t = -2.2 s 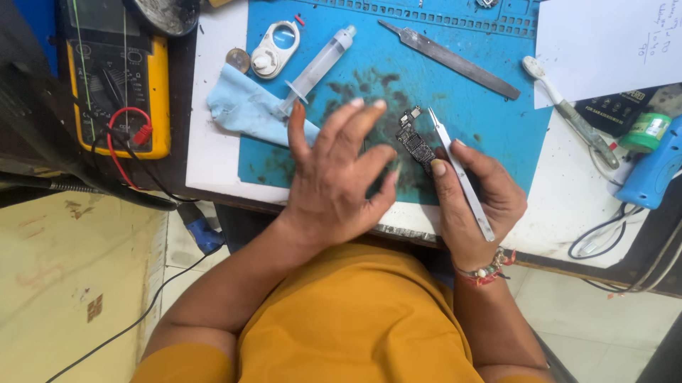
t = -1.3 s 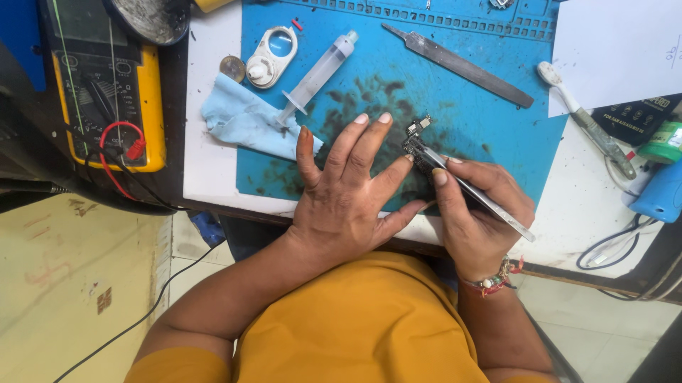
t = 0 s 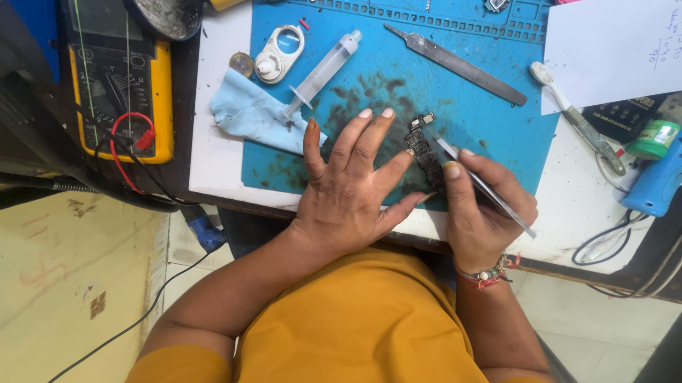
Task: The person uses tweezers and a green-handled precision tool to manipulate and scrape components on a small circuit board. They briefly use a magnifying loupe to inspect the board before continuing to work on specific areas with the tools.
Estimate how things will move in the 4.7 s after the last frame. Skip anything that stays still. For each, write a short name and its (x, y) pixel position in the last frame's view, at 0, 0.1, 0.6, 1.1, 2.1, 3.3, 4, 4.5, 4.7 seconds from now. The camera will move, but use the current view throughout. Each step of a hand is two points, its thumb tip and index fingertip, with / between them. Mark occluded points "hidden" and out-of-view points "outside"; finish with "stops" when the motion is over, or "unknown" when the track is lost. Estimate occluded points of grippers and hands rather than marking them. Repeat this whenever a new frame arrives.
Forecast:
metal tweezers: (483, 187) (490, 184) (499, 179) (480, 177) stops
small circuit board: (424, 153) (426, 154) (417, 169) (401, 145) (409, 143) stops
left hand: (421, 199)/(404, 159) (420, 194)/(399, 158) (422, 193)/(407, 150) (393, 169)/(396, 140) (402, 159)/(396, 139) stops
right hand: (455, 164)/(467, 151) (468, 164)/(475, 151) (496, 175)/(500, 153) (459, 170)/(467, 159) (452, 161)/(459, 157) stops

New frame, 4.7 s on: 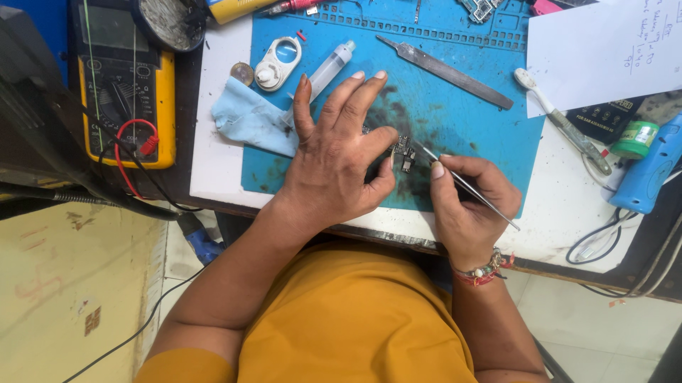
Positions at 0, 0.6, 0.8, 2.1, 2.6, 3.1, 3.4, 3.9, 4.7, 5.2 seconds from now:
metal tweezers: (469, 186) (467, 186) (467, 186) (499, 121) stops
green-handled soldering tool: hidden hidden hidden hidden hidden hidden (510, 196) (477, 200) stops
right hand: (441, 164)/(446, 159) (441, 165)/(447, 163) (440, 166)/(446, 164) (570, 178)/(620, 160) outside outside (508, 182)/(516, 174) (451, 176)/(460, 176) stops

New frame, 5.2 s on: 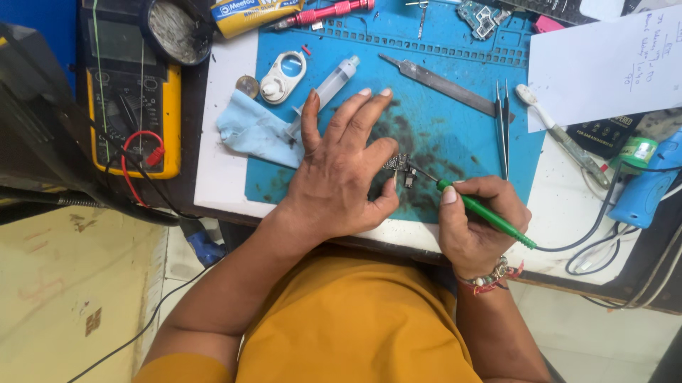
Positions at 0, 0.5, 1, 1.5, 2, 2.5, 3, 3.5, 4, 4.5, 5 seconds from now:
green-handled soldering tool: (477, 210) (478, 207) (478, 209) (477, 209) (477, 208) (476, 206) (476, 206) (477, 208) (476, 207) (492, 192) (477, 211)
right hand: (452, 184)/(460, 185) (453, 184)/(462, 184) (454, 183)/(461, 185) (452, 184)/(461, 186) (452, 183)/(461, 185) (453, 182)/(462, 184) (451, 182)/(460, 185) (452, 183)/(461, 185) (453, 183)/(461, 185) (473, 182)/(488, 172) (454, 195)/(463, 191)

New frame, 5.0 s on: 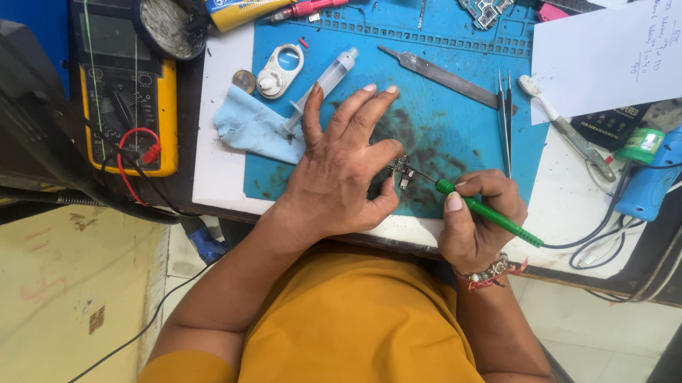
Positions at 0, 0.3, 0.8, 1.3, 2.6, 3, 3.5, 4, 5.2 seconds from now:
green-handled soldering tool: (480, 209) (480, 208) (480, 209) (480, 208) (485, 198) (504, 209) (518, 205) (506, 194) (464, 191)
left hand: (390, 184)/(392, 153) (391, 185)/(393, 154) (391, 185)/(393, 154) (390, 185)/(393, 154) (390, 182)/(390, 153) (400, 167)/(376, 153) (410, 233)/(392, 204) (388, 204)/(372, 162) (398, 206)/(377, 170)
right hand: (456, 192)/(465, 188) (456, 190)/(464, 188) (457, 191)/(465, 188) (457, 190)/(466, 189) (469, 177)/(471, 177) (492, 189)/(489, 185) (513, 190)/(505, 180) (490, 186)/(503, 180) (443, 170)/(448, 171)

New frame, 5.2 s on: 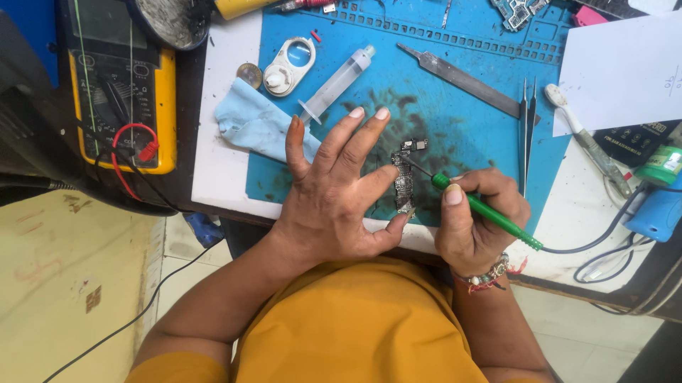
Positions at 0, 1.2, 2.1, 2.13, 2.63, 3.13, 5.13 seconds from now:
small circuit board: (404, 179) (401, 180) (401, 180) (401, 180) (401, 180) (402, 188) (394, 229)
left hand: (407, 217)/(387, 178) (405, 213)/(387, 179) (405, 213)/(386, 178) (405, 213)/(386, 179) (405, 212)/(386, 179) (408, 215)/(386, 178) (369, 186)/(371, 152)
right hand: (457, 184)/(461, 184) (449, 185)/(457, 184) (454, 184)/(459, 187) (453, 184)/(458, 187) (451, 185)/(456, 185) (472, 186)/(475, 184) unknown

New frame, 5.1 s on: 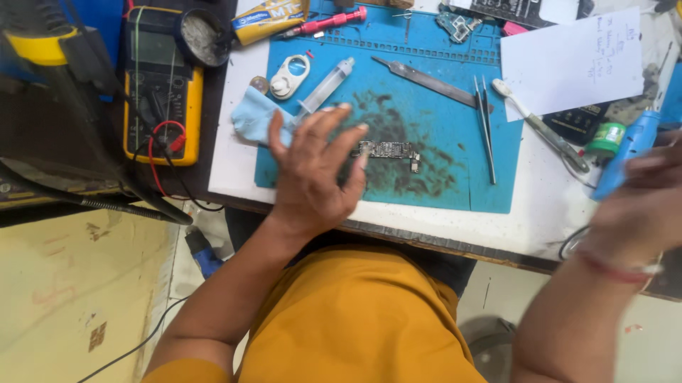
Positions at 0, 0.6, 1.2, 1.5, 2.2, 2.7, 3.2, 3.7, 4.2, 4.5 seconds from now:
metal tweezers: (486, 129) (543, 150) (471, 192) (454, 191) (452, 194) (459, 186) (450, 187) stops
small circuit board: (386, 150) (386, 150) (386, 150) (386, 150) (386, 150) (355, 123) (358, 114) stops
white magnifying loupe: (289, 76) (273, 71) (272, 72) (291, 99) (370, 174) (383, 157) stops
left hand: (361, 157)/(360, 127) (274, 105)/(254, 80) (280, 90)/(256, 65) (301, 129)/(276, 100) (375, 193)/(364, 155) (386, 170)/(380, 136) stops

